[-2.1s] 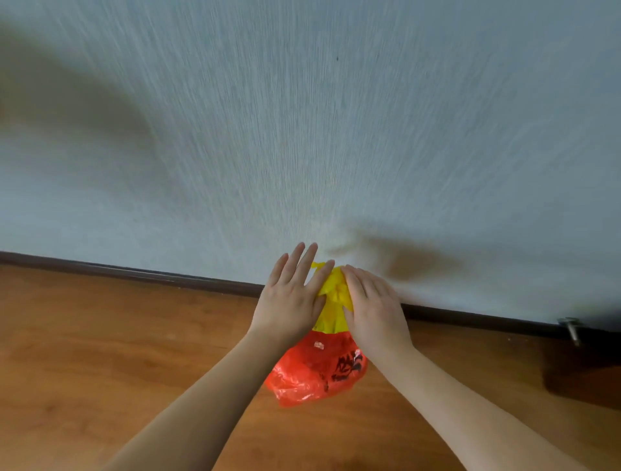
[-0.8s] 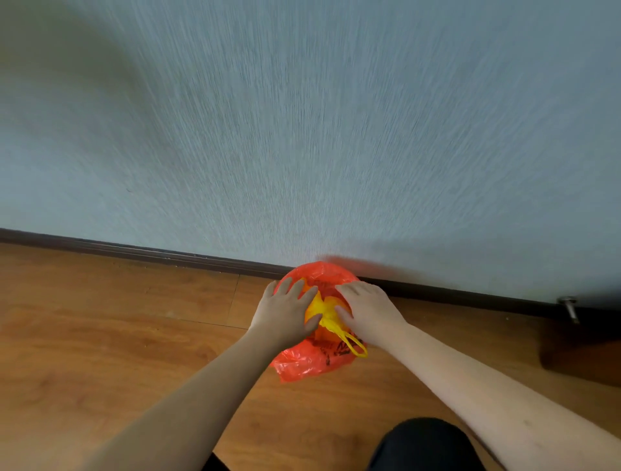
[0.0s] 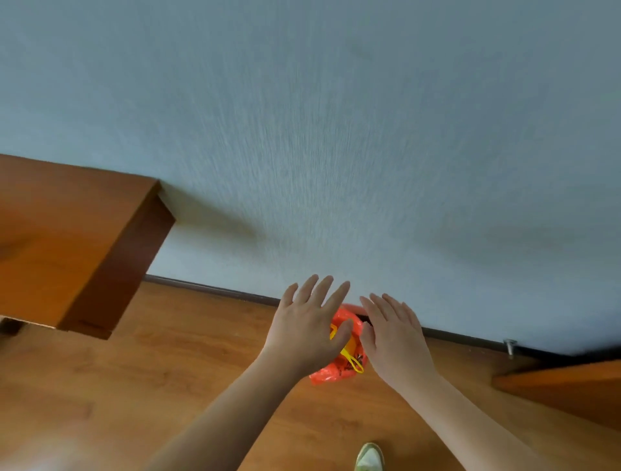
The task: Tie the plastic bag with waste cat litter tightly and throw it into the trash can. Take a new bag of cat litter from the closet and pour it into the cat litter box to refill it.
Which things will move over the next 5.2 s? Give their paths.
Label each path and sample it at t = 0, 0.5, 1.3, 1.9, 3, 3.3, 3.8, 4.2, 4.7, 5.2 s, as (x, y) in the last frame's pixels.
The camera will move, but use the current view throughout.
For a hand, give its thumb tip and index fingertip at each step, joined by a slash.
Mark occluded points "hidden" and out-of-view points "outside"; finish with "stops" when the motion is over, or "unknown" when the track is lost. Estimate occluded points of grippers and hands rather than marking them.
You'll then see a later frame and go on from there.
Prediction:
left hand: (352, 317)/(347, 277) (250, 375)/(255, 255) unknown
right hand: (362, 320)/(362, 303) (323, 360)/(337, 292) unknown

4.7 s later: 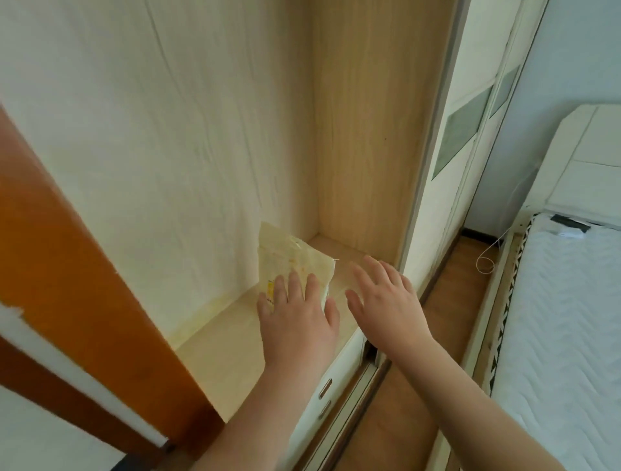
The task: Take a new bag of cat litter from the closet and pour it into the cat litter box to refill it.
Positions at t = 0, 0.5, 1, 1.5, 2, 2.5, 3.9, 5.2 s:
cream and yellow cat litter bag: (294, 265) (294, 265) (294, 265) (293, 282) (322, 279) (419, 285) outside hidden
left hand: (324, 301)/(307, 287) (330, 253)/(322, 233) (292, 256)/(290, 228) (266, 246)/(275, 240) (308, 245)/(304, 240) (405, 249)/(395, 249) outside unknown
right hand: (348, 291)/(353, 264) (345, 252)/(343, 237) (316, 249)/(317, 233) (318, 257)/(311, 256) (356, 260)/(351, 261) (451, 289)/(452, 279) outside unknown

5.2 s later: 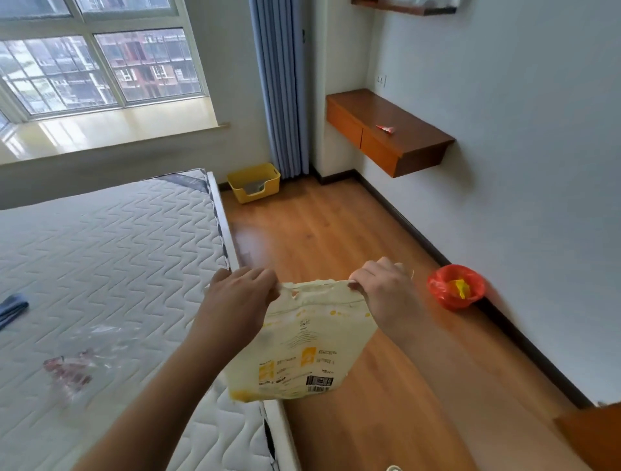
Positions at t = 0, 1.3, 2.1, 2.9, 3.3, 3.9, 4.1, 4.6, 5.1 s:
cream and yellow cat litter bag: (301, 342) (332, 212) (307, 111) (284, 95) (260, 82) (256, 76) (256, 76) (241, 81) (230, 87)
left hand: (265, 292)/(268, 298) (302, 181)/(302, 178) (287, 90)/(290, 86) (270, 78)/(271, 74) (251, 68)/(251, 65) (245, 68)/(246, 66) (244, 74)/(244, 71) (235, 91)/(214, 89) (223, 112)/(222, 111)
right hand: (353, 284)/(353, 289) (354, 182)/(360, 178) (327, 80)/(329, 91) (299, 73)/(300, 79) (275, 62)/(276, 65) (253, 62)/(252, 65) (251, 65)/(251, 68) (241, 72)/(241, 75) (229, 58)/(228, 60)

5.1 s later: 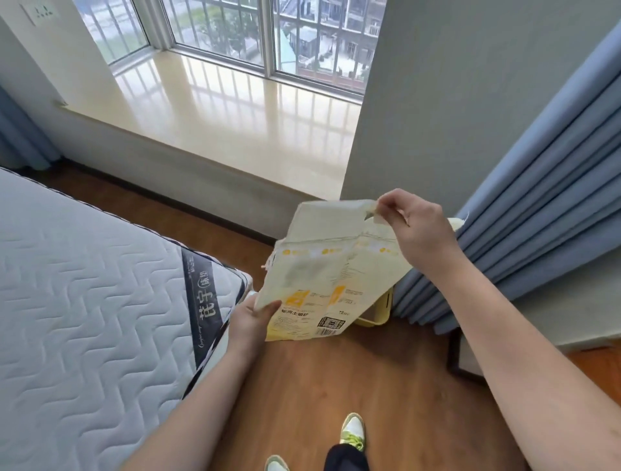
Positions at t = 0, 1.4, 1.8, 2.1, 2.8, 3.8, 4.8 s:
cream and yellow cat litter bag: (330, 272) (316, 287) (318, 285) (313, 291) (321, 297) stops
left hand: (279, 304)/(279, 301) (302, 290)/(297, 296) (282, 303)/(283, 294) (282, 311)/(281, 300) (281, 297)/(278, 299) (286, 298)/(281, 298) (287, 300)/(285, 298)
right hand: (381, 206)/(373, 209) (314, 277)/(310, 281) (313, 274)/(314, 275) (316, 276)/(317, 275) (328, 276)/(329, 274) (315, 285)/(315, 285) (321, 279)/(319, 275)

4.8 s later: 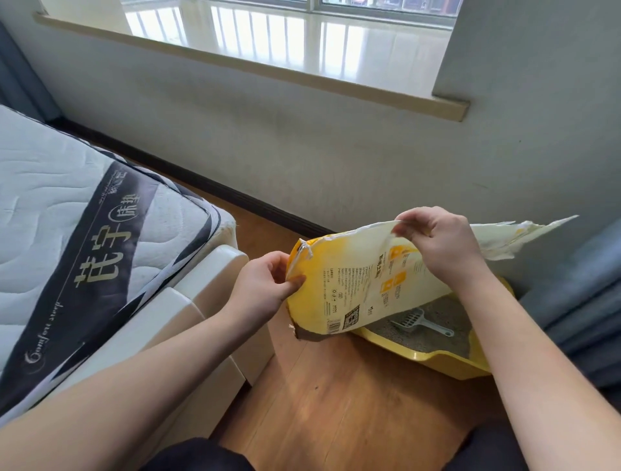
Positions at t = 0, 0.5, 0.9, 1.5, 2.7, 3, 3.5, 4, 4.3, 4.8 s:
cream and yellow cat litter bag: (388, 274) (391, 283) (383, 284) (371, 285) (363, 288) (360, 287) (354, 287) (357, 286) (372, 286) (386, 277)
left hand: (307, 275)/(303, 269) (310, 273)/(306, 268) (305, 264)/(302, 257) (303, 257)/(298, 248) (308, 257)/(306, 245) (309, 257)/(308, 245) (307, 254)/(305, 242) (309, 252)/(305, 241) (320, 255)/(317, 242) (335, 243)/(329, 235)
right hand: (395, 228)/(392, 220) (407, 232)/(399, 228) (407, 239)/(402, 234) (404, 244)/(398, 241) (402, 246)/(400, 244) (400, 247)/(397, 243) (396, 245)/(394, 241) (399, 245)/(396, 241) (411, 248)/(408, 244) (424, 238)/(422, 238)

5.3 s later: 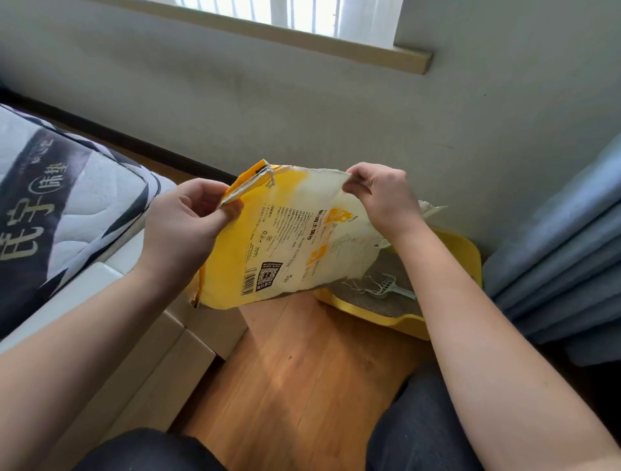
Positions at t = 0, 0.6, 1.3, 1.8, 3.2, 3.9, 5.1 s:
cream and yellow cat litter bag: (299, 235) (320, 229) (382, 218) (391, 215) (435, 238) (421, 232) (354, 259)
left hand: (243, 199)/(239, 190) (277, 197)/(268, 191) (346, 174)/(343, 173) (354, 173)/(351, 171) (410, 191)/(410, 187) (379, 195)/(371, 197) (339, 217)/(337, 227)
right hand: (345, 182)/(343, 181) (369, 179)/(367, 175) (439, 173)/(439, 171) (447, 168)/(447, 167) (501, 197)/(499, 202) (476, 185)/(474, 187) (366, 208)/(367, 200)

